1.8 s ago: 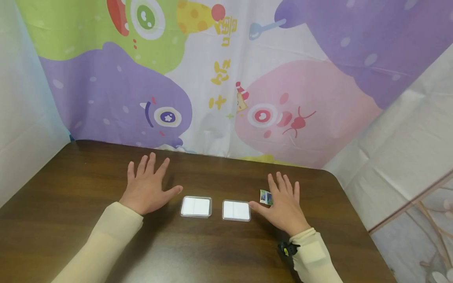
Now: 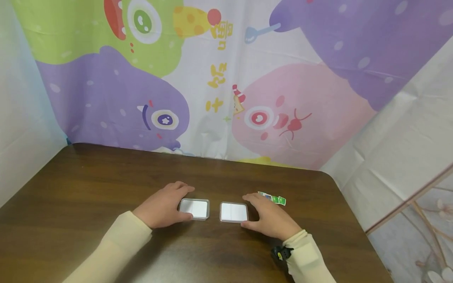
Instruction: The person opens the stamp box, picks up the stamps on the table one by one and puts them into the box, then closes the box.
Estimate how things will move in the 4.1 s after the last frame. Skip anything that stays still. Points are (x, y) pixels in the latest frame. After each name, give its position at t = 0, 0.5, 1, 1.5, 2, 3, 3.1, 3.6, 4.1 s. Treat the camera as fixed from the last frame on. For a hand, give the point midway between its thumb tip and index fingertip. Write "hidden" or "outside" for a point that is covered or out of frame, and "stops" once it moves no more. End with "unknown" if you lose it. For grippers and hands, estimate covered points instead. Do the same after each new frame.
clear box base with white insert: (194, 208) (194, 208) (194, 209) (194, 209) (184, 200) (177, 195) stops
clear box base with white insert: (234, 212) (234, 212) (234, 212) (234, 212) (234, 212) (228, 217) stops
clear plastic box lid: (234, 211) (234, 211) (234, 211) (234, 211) (234, 212) (228, 216) stops
clear plastic box lid: (194, 208) (194, 208) (194, 208) (194, 208) (184, 199) (177, 194) stops
left hand: (193, 199) (193, 203) (192, 205) (191, 206) (181, 197) (201, 208) (201, 210) (201, 215) (201, 216)
right hand: (239, 207) (238, 210) (238, 210) (238, 211) (238, 211) (233, 214) stops

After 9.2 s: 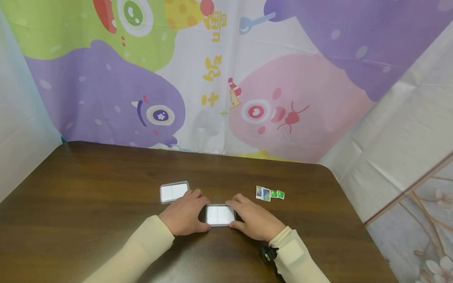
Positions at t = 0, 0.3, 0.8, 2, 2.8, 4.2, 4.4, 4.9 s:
clear plastic box lid: (220, 215) (220, 214) (221, 215) (228, 201) (236, 195) (244, 200) (244, 201) (247, 207)
right hand: (224, 209) (224, 211) (224, 211) (232, 198) (239, 193) (246, 196) (247, 199) (250, 208)

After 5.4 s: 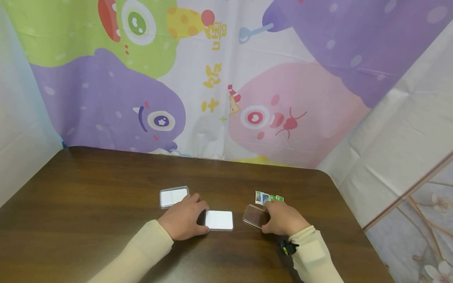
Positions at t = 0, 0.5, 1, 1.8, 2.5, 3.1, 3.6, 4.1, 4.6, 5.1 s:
clear box base with white insert: (174, 197) (174, 197) (174, 197) (174, 197) (174, 197) (174, 197) (174, 197) (174, 197) (176, 197) (188, 204)
clear plastic box lid: (256, 216) (261, 218) (263, 218) (273, 217) stops
clear plastic box lid: (174, 197) (174, 197) (174, 197) (174, 197) (174, 197) (174, 197) (174, 197) (174, 197) (176, 196) (188, 203)
left hand: (206, 217) (206, 217) (206, 217) (207, 217) (207, 217) (206, 217) (207, 216) (181, 194) (173, 198) (184, 204)
right hand: (261, 219) (266, 219) (266, 218) (228, 214) stops

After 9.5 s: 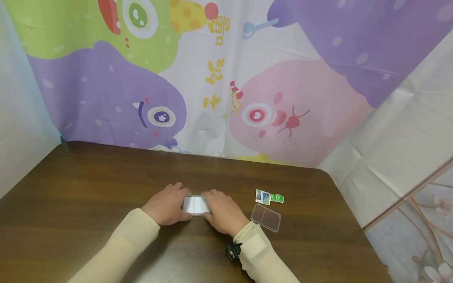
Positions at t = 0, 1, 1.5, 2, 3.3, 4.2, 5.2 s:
clear plastic box lid: (197, 204) (197, 203) (199, 202) (205, 197) (210, 195) stops
right hand: (201, 202) (202, 199) (203, 197) (210, 190) (213, 189) (214, 189) (217, 191)

